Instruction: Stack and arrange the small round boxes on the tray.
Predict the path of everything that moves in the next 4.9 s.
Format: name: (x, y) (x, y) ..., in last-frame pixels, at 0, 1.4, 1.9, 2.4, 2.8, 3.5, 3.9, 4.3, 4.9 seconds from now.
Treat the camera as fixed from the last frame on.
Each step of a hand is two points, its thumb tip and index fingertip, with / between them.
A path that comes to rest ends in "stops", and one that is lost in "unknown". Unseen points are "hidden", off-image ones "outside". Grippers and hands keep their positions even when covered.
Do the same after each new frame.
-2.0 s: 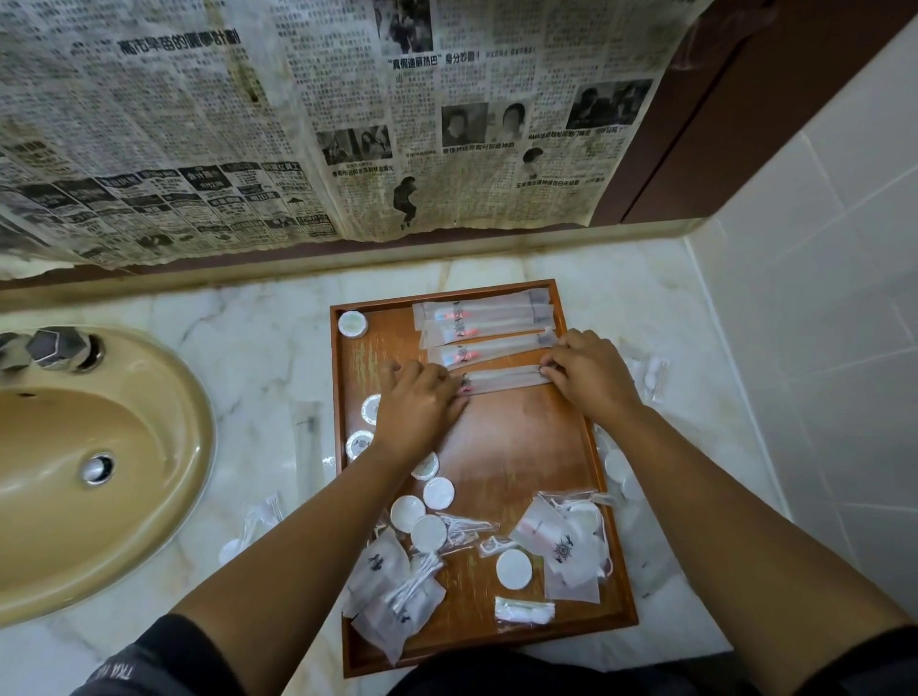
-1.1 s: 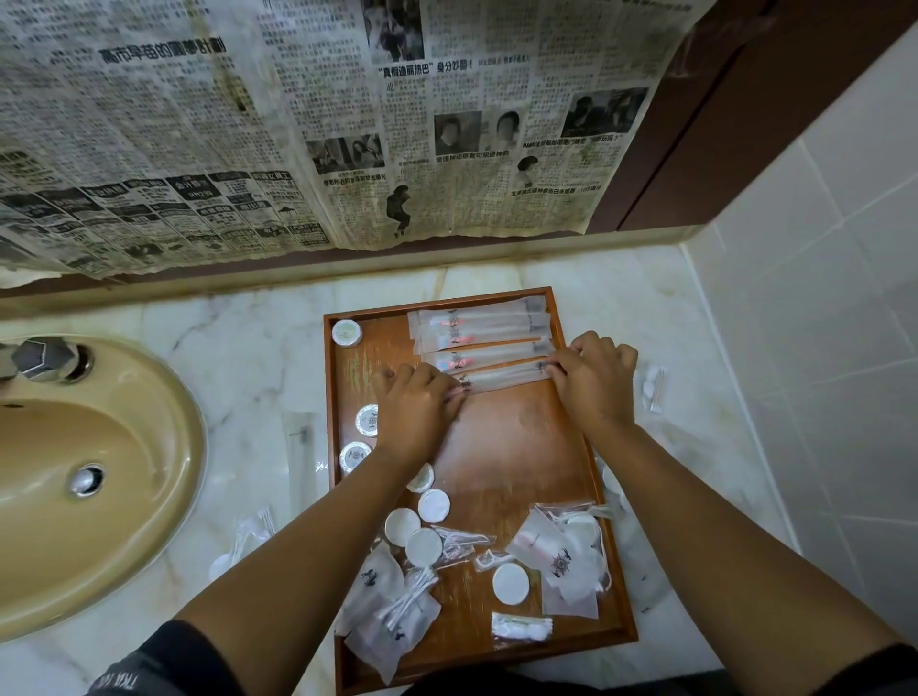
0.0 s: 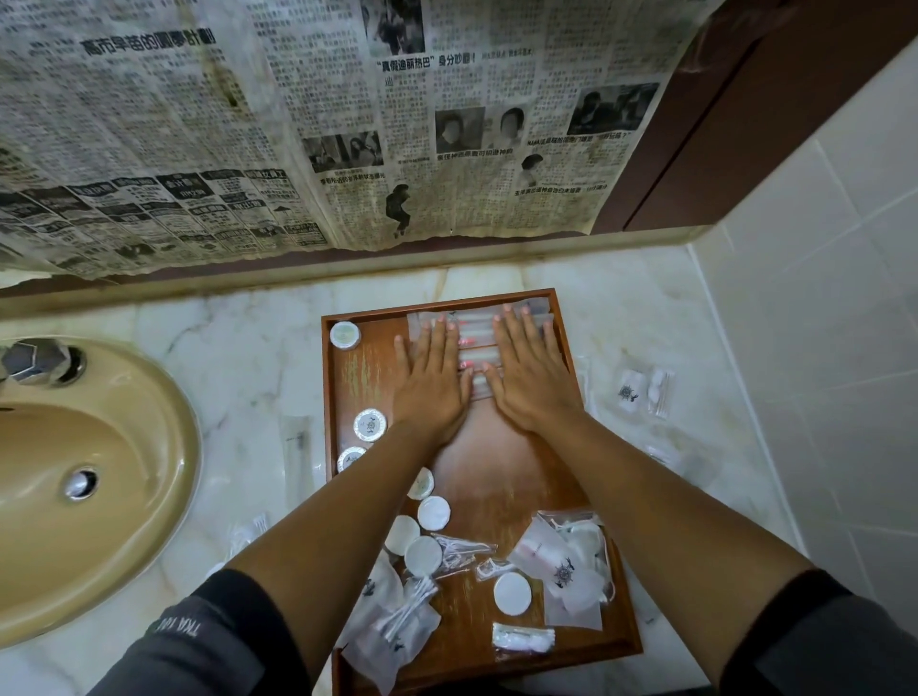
long frosted toothbrush packet: (297, 462) (297, 462) (285, 470) (386, 443) (502, 447) (506, 414) stops
left hand: (467, 367)/(448, 327) (303, 511)/(276, 505) (282, 496)/(282, 504) (390, 445)/(386, 431) (478, 468)/(470, 450) (442, 413)/(438, 404) (474, 442)/(466, 403) (457, 424)/(436, 418) (453, 418)/(447, 414)
right hand: (489, 362)/(505, 315) (375, 484)/(391, 447) (379, 479)/(387, 444) (430, 404)/(449, 356) (552, 403)/(555, 394) (557, 388)/(563, 375) (553, 439)/(545, 411) (568, 407)/(556, 407) (568, 398)/(568, 403)

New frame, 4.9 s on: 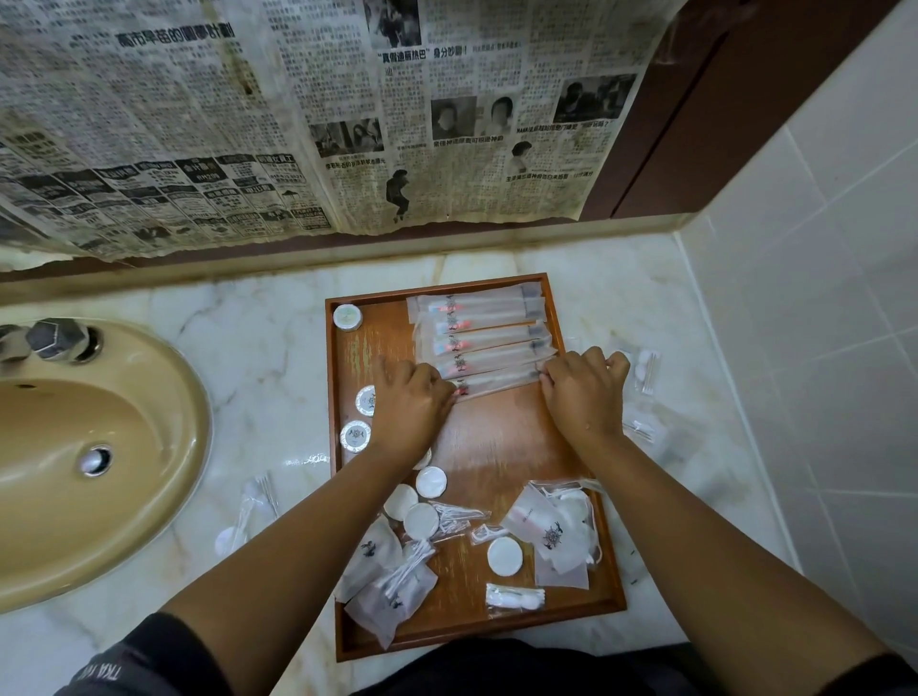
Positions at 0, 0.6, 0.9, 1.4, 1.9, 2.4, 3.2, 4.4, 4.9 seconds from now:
small round white box with logo: (366, 400) (366, 400) (366, 400) (366, 400) (366, 400) (366, 400) (378, 389) (429, 324) (369, 311)
small round white box with logo: (356, 435) (356, 435) (356, 435) (356, 435) (356, 435) (357, 434) (360, 433) (379, 314) hidden
left hand: (449, 394)/(444, 391) (451, 389)/(446, 381) (452, 388)/(447, 376) (469, 350)/(449, 310) (467, 347)/(451, 309) (363, 396)/(357, 377) (351, 453)/(340, 441) (386, 328)/(371, 324) (329, 354)/(325, 348)
right hand: (559, 376)/(558, 380) (548, 370)/(542, 366) (539, 369)/(533, 345) (483, 348)/(502, 306) (482, 341)/(501, 301) (435, 383)/(432, 354) (385, 400)/(368, 376) (436, 326)/(442, 318) (379, 313)/(387, 312)

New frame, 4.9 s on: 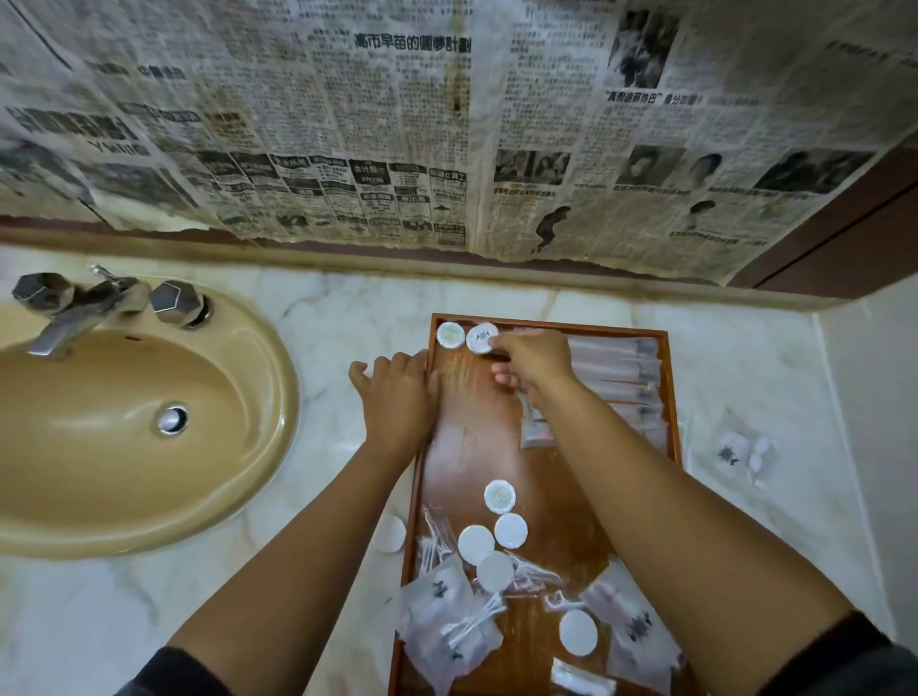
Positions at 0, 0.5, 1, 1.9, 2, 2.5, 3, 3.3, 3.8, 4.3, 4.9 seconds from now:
small round box with greenish label: (499, 497) (499, 497) (499, 497) (512, 496) (516, 493) (518, 479) (545, 417) (561, 386) (557, 385) (554, 383) (516, 360)
small round white box with logo: (476, 544) (476, 544) (476, 544) (467, 513) (462, 502) (463, 491) (472, 399) (489, 335) (484, 329) (484, 332) (479, 340)
left hand: (429, 371)/(423, 363) (428, 370)/(425, 362) (450, 454)/(452, 446) (456, 517)/(457, 520) (439, 508)/(447, 508) (463, 505)/(454, 482) (482, 401)/(462, 396) (504, 337)/(478, 349) (503, 332)/(455, 342) (505, 332)/(453, 341) (428, 351)/(419, 341)
right hand: (491, 342)/(500, 342) (484, 352)/(486, 331) (502, 477)/(489, 454) (519, 504)/(524, 492) (523, 501)/(528, 492) (530, 490)/(534, 481) (557, 424)/(557, 409) (572, 391)/(574, 378) (569, 387)/(572, 373) (564, 387)/(568, 372) (528, 361)/(529, 354)

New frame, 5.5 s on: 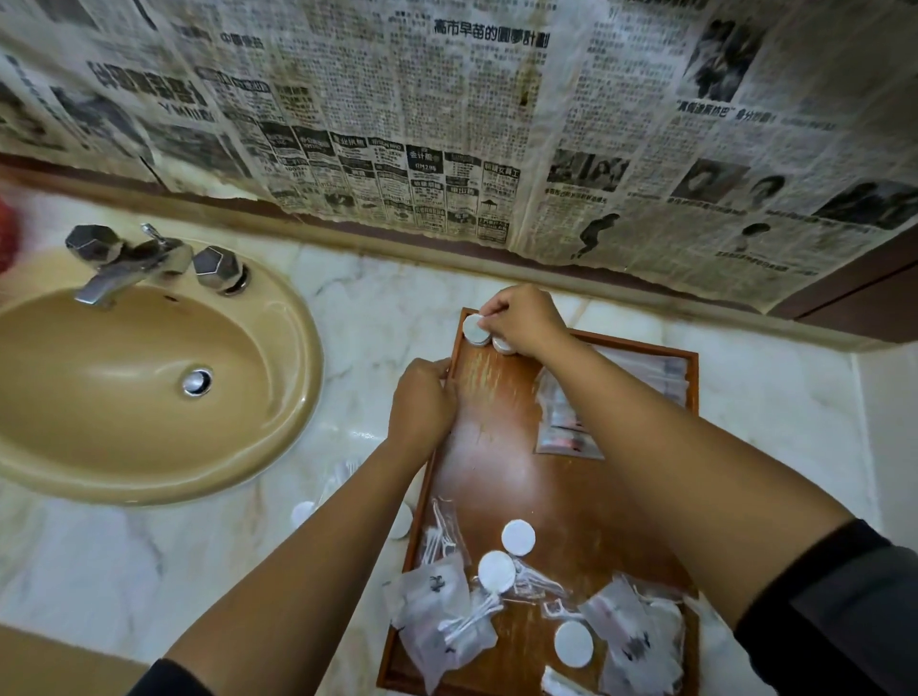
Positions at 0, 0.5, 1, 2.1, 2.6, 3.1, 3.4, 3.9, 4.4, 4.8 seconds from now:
small round white box: (518, 537) (518, 537) (516, 539) (555, 495) (527, 400) (494, 328) (487, 329) (477, 330) stops
small round white box with logo: (496, 571) (496, 571) (499, 569) (476, 505) (459, 407) (441, 354) (440, 353) (440, 350) (512, 329) (512, 333)
left hand: (446, 378)/(466, 372) (448, 387)/(455, 373) (502, 580)/(479, 561) (475, 512)/(485, 511) (452, 413)/(453, 399) (457, 372)/(444, 345) (454, 364)/(442, 341) (456, 356)/(441, 331) (525, 341)/(504, 317) (523, 349)/(497, 315)
right hand: (481, 321)/(482, 318) (496, 347)/(487, 345) (532, 561)/(499, 521) (562, 513)/(552, 494) (536, 411)/(537, 396) (501, 332)/(501, 320) (498, 323)/(490, 316) (483, 316)/(476, 315) (570, 380)/(567, 372) (576, 392)/(573, 380)

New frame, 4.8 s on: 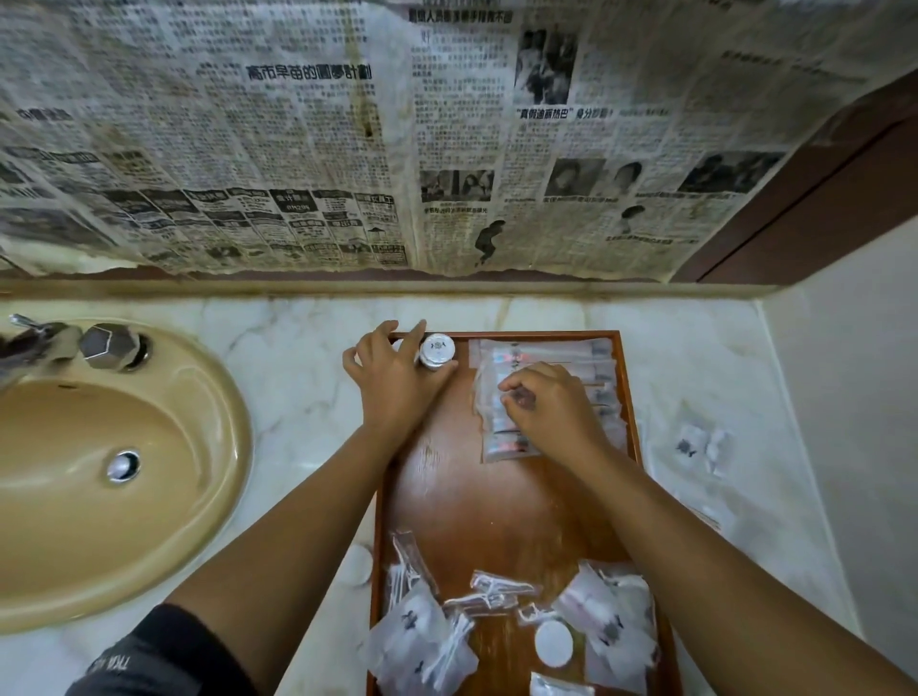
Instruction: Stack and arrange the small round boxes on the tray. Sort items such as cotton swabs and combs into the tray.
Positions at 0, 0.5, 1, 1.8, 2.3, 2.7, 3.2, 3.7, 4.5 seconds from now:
small round white box with logo: (356, 564) (356, 564) (349, 568) (402, 530) (509, 533) (520, 537) (518, 483) (473, 402) (437, 349)
frosted sachet with black logo: (404, 626) (404, 626) (404, 626) (404, 626) (426, 606) (422, 600) (425, 524) (385, 481) (381, 482)
left hand: (451, 364)/(419, 334) (358, 492)/(335, 465) (293, 612)/(262, 581) (347, 599)/(346, 576) (421, 627)/(409, 585) (444, 602)/(415, 592) (441, 508)/(438, 502) (395, 458)/(386, 452) (385, 464)/(395, 454)
right hand: (508, 397)/(503, 385) (453, 482)/(447, 458) (335, 600)/(340, 551) (383, 569)/(386, 524) (494, 571)/(502, 529) (506, 570)/(514, 529) (521, 496)/(511, 486) (482, 415)/(480, 398) (449, 352)/(456, 351)

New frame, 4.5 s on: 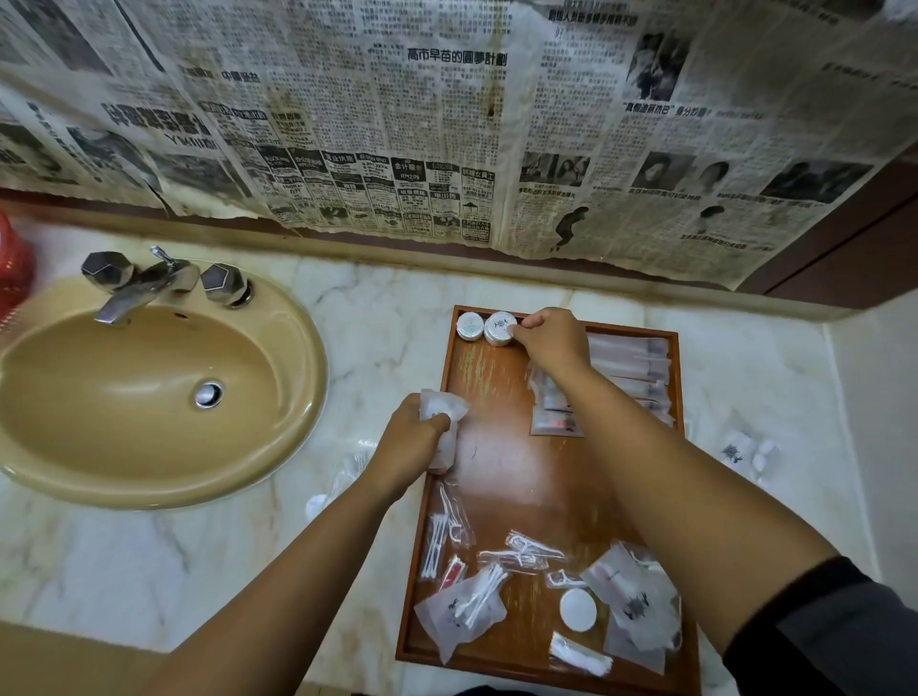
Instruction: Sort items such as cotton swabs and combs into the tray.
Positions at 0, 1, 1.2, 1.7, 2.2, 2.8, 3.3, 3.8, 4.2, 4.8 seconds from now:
frosted sachet with black logo: (443, 426) (463, 408) stops
frosted sachet with black logo: (736, 451) (736, 451) (736, 451) (736, 451) (736, 451) (736, 451) (747, 433) (548, 449) (470, 471) (460, 428)
small clear packet with white contents: (763, 456) (763, 456) (763, 456) (763, 456) (763, 456) (763, 456) (779, 478) (636, 484) (527, 448) (503, 409)
left hand: (448, 412)/(460, 402) (444, 435)/(450, 415) (442, 444)/(449, 429) (444, 455)/(441, 447) (608, 445)/(606, 428) (755, 453)/(719, 427) (749, 441)/(738, 422) (553, 454)/(544, 438) (454, 482)/(461, 455) (424, 431)/(434, 421)
right hand: (513, 328)/(519, 329) (481, 387)/(489, 384) (479, 399)/(467, 384) (491, 407)/(475, 385) (701, 477)/(708, 456) (772, 472)/(803, 431) (786, 476)/(793, 466) (635, 467)/(632, 465) (492, 452)/(497, 446) (488, 427)/(473, 392)

